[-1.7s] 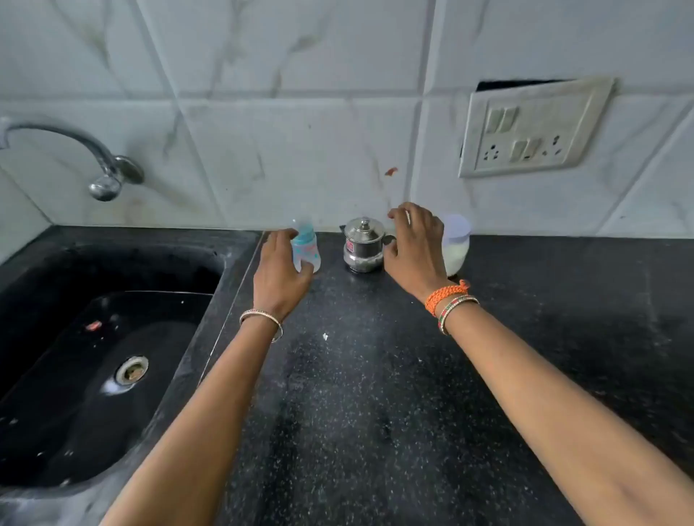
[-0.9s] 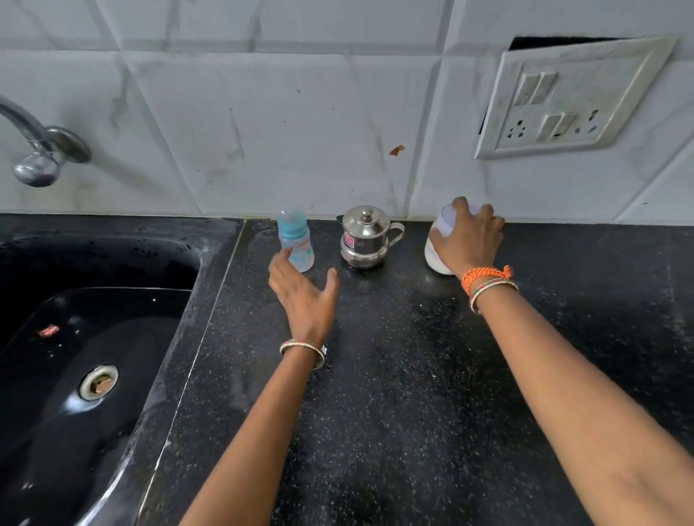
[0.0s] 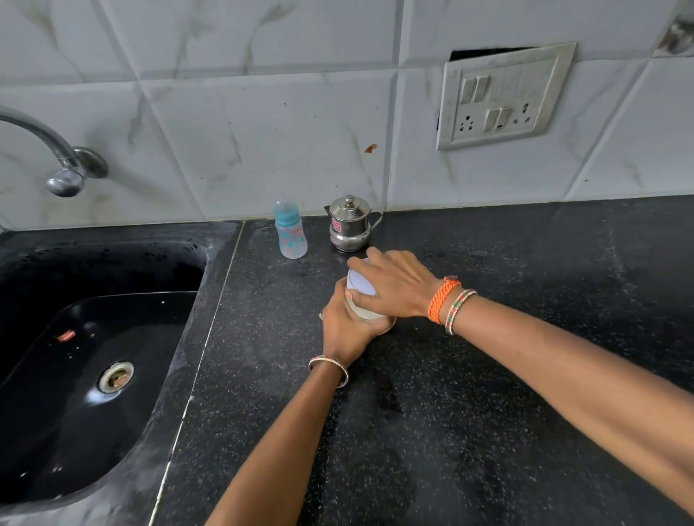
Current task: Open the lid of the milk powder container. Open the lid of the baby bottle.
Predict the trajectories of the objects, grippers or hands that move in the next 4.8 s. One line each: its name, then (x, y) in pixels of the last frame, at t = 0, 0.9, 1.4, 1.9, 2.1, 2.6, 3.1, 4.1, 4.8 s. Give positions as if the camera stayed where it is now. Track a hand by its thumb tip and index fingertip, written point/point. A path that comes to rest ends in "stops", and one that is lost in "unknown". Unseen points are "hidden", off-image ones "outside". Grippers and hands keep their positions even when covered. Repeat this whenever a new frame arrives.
clear milk powder jar: (367, 308) (372, 310) (374, 309) (372, 300) (380, 277) (420, 276) (413, 279) stops
round lavender jar lid: (367, 282) (367, 279) (367, 277) (402, 247) (430, 305) (402, 335) (411, 353) stops
translucent printed baby bottle: (292, 240) (292, 240) (292, 240) (292, 240) (292, 240) (292, 240) (292, 240) (292, 239) (302, 307)
clear dome bottle cap: (285, 207) (285, 207) (285, 207) (285, 207) (285, 207) (285, 207) (285, 207) (282, 204) (323, 263)
teal bottle ring with nipple: (287, 219) (287, 219) (287, 219) (287, 219) (287, 219) (287, 219) (287, 219) (283, 212) (313, 280)
small light blue scoop: hidden hidden hidden (381, 285) (389, 263) (423, 259) stops
left hand: (396, 313)/(363, 280) (389, 324)/(357, 280) (387, 322)/(355, 273) (390, 320)/(360, 282) (404, 295)/(369, 260) (406, 295)/(392, 272) (364, 316)/(376, 304) (270, 249)/(275, 234) (325, 300)/(311, 276)

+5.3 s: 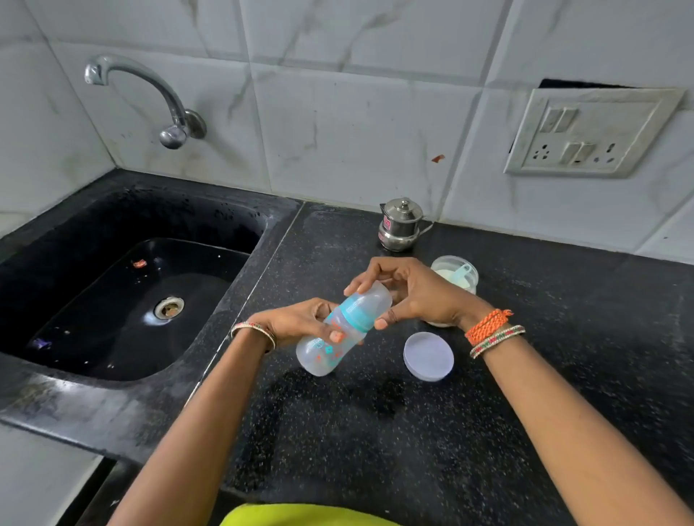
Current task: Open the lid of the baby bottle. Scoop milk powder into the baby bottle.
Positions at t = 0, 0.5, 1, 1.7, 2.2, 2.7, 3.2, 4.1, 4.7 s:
translucent printed baby bottle: (327, 346) (328, 337) (309, 321) (311, 308) (323, 322) (325, 329) (327, 324) (328, 309) (329, 309)
clear dome bottle cap: (373, 299) (361, 287) (370, 265) hidden hidden hidden hidden (372, 280) (372, 280)
teal bottle ring with nipple: (359, 313) (350, 304) (322, 283) (320, 273) (341, 287) (343, 288) (348, 281) (367, 323) (374, 324)
left hand: (351, 347)/(363, 337) (365, 321)/(355, 297) (335, 298)/(335, 288) (331, 291)/(326, 275) (346, 307)/(351, 295) (339, 309)/(361, 304) (350, 317)/(359, 305) (345, 317)/(336, 286) (428, 276)/(418, 239)
right hand: (373, 329)/(363, 300) (335, 282)/(351, 292) (359, 278)/(368, 251) (323, 249)/(336, 261) (321, 277)/(342, 282) (354, 298)/(324, 273) (337, 297)/(342, 278) (368, 335)/(366, 310) (462, 279)/(452, 270)

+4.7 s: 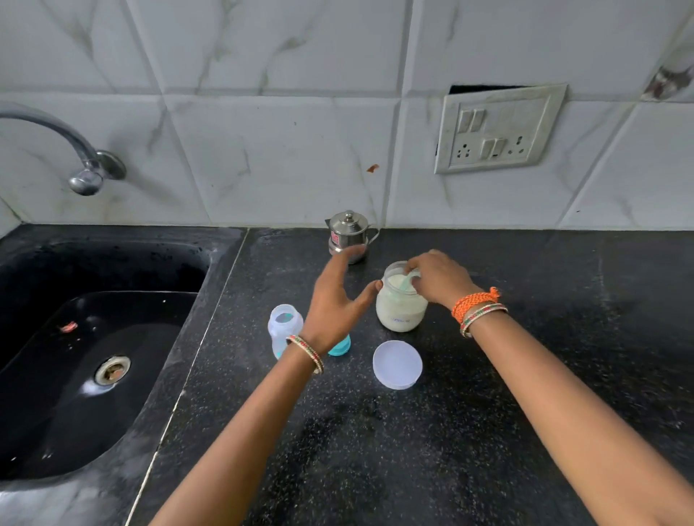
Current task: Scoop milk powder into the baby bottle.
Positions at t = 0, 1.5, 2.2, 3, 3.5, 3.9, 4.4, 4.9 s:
small light blue scoop: (408, 280) (411, 279) (418, 278) (419, 278) (367, 265) (303, 303) (292, 312) (289, 315)
left hand: (382, 283)/(366, 248) (405, 310)/(387, 278) (398, 312)/(382, 287) (357, 290)/(365, 258) (280, 302)/(285, 270) (279, 351)/(256, 314) (306, 334)/(288, 311) (308, 335)/(286, 312)
right hand: (416, 278)/(405, 271) (423, 268)/(423, 276) (438, 271)/(433, 278) (443, 278)/(435, 277) (395, 266)/(389, 269) (328, 298)/(323, 304) (307, 306)/(305, 311) (323, 327)/(317, 326)

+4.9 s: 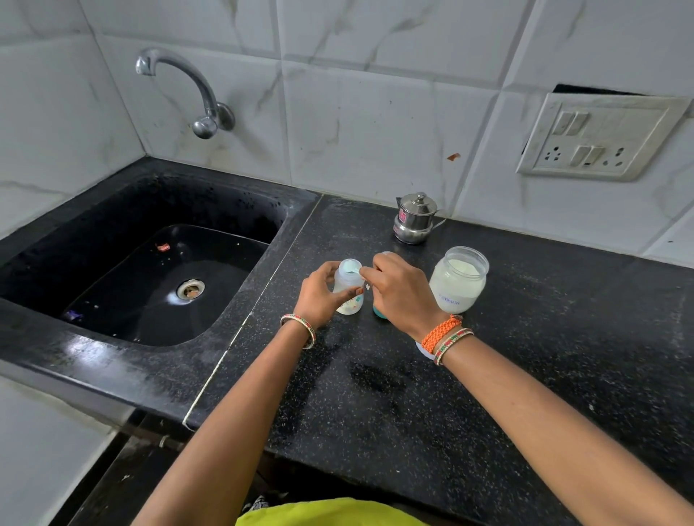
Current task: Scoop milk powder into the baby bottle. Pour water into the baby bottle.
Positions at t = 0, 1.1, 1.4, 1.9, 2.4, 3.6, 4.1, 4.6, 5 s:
round lavender jar lid: (429, 346) (429, 346) (429, 346) (429, 346) (434, 338) (480, 233) (460, 260) stops
small light blue scoop: (352, 268) (472, 245) (466, 260) (461, 263) (465, 266) stops
left hand: (363, 291)/(348, 268) (409, 273)/(390, 229) (431, 279)/(432, 252) (426, 285)/(429, 262) (416, 297)/(430, 274) (464, 289)/(448, 250) (469, 290)/(453, 254) stops
right hand: (380, 284)/(375, 282) (498, 254)/(497, 242) (486, 258)/(488, 257) (483, 264)/(478, 267) (418, 350)/(447, 316) (467, 237)/(504, 224) (456, 276)/(479, 237) (450, 247)/(464, 251) (452, 249)/(477, 235)

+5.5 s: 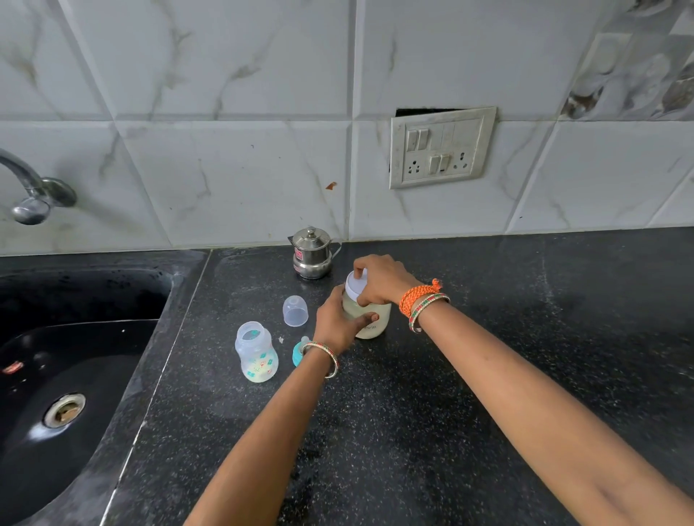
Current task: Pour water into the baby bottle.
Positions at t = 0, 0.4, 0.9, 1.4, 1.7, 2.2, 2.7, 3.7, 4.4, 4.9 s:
round lavender jar lid: (363, 284) (364, 284) (365, 285) (367, 286) (366, 284) (364, 286) (373, 243) (395, 364) stops
left hand: (376, 316)/(353, 289) (376, 316)/(353, 288) (376, 317)/(353, 288) (376, 319)/(353, 292) (376, 318)/(354, 290) (376, 318)/(352, 288) (377, 317)/(352, 289) (296, 283)/(295, 254) (308, 286)/(319, 269) (311, 293)/(322, 277)
right hand: (361, 300)/(357, 279) (342, 284)/(369, 276) (343, 284)/(371, 260) (365, 296)/(348, 294) (351, 292)/(349, 278) (358, 308)/(351, 271) (381, 268)/(360, 237) (361, 295)/(366, 294) (379, 288)/(384, 289) (380, 280)/(381, 282)

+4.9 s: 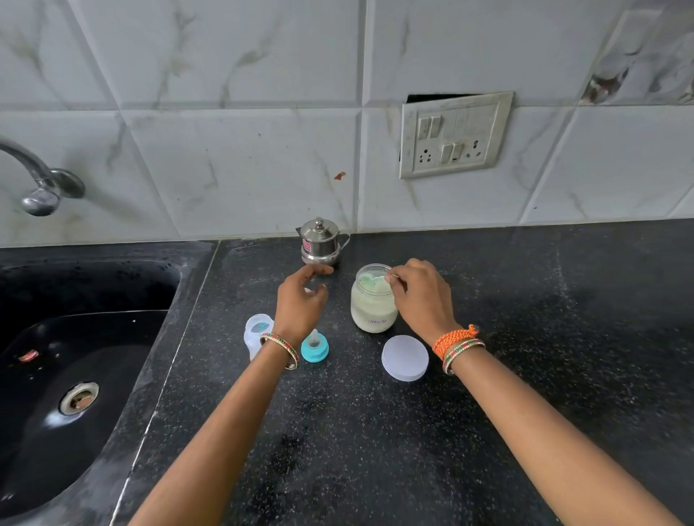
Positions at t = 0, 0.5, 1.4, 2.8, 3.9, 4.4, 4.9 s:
translucent printed baby bottle: (259, 337) (259, 337) (259, 337) (264, 330) (269, 330) stops
small lidded steel pot: (320, 243) (320, 243) (318, 240) (304, 302) (306, 282) (306, 283) (302, 287)
left hand: (320, 286)/(332, 269) (288, 268)/(303, 254) (258, 264)/(265, 253) (284, 338)/(262, 303) (287, 335)/(265, 304) (288, 333)/(267, 303) (287, 339)/(268, 306)
right hand: (390, 273)/(391, 275) (375, 248)/(390, 237) (329, 246)/(345, 241) (315, 277)/(321, 265) (317, 255)/(322, 239) (316, 258)/(325, 241) (313, 264)/(321, 246)

